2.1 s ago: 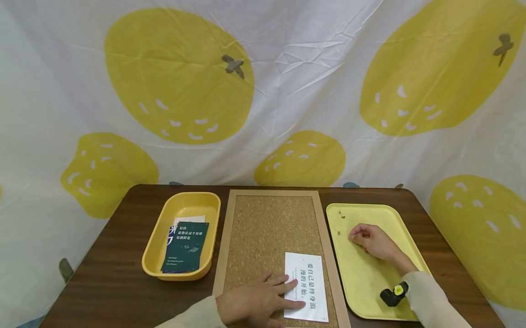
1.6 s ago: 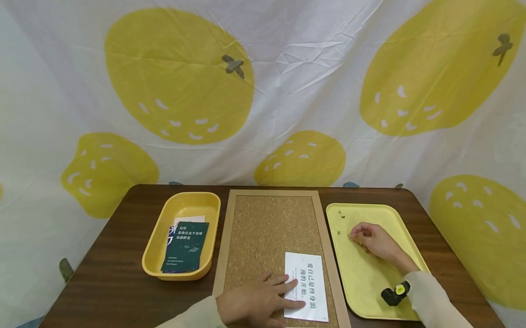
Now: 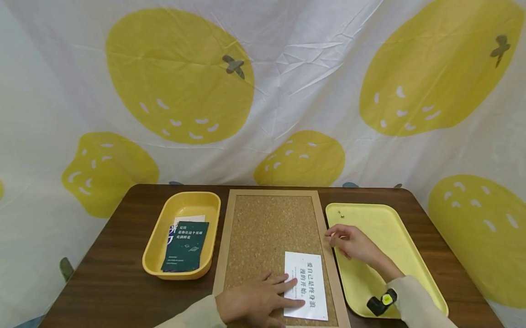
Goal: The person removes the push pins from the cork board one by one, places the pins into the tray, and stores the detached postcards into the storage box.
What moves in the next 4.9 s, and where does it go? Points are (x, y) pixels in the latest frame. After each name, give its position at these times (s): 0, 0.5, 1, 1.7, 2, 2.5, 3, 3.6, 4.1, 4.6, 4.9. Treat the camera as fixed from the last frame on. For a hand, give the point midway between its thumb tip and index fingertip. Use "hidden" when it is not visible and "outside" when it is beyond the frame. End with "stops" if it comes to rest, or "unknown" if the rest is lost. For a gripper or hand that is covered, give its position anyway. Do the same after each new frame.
right hand: (327, 234) (319, 237) (316, 243) (316, 250) (316, 251) (316, 251) (314, 248) (313, 249) (310, 253) (310, 259) (310, 260)

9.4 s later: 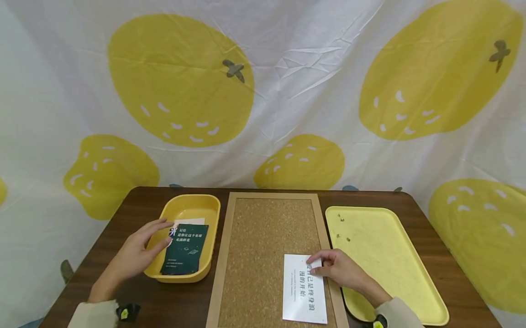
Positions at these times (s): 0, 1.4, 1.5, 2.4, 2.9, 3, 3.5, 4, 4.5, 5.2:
white postcard with Chinese text: (303, 288) (304, 288) (304, 288) (304, 286) (303, 283) (303, 282) (298, 277) (286, 261) (274, 255) (254, 248)
right hand: (310, 262) (310, 262) (310, 262) (310, 260) (308, 256) (307, 255) (302, 248) (292, 235) (281, 230) (264, 223)

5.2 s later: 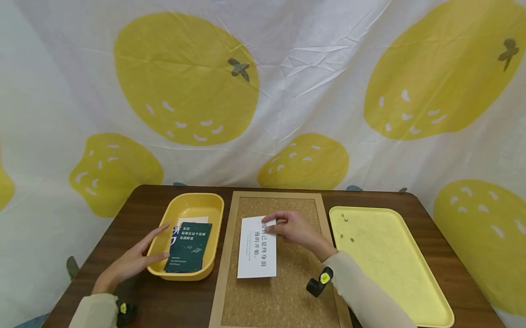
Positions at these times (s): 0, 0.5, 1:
white postcard with Chinese text: (257, 247) (245, 244) (233, 243)
right hand: (267, 223) (256, 221) (245, 220)

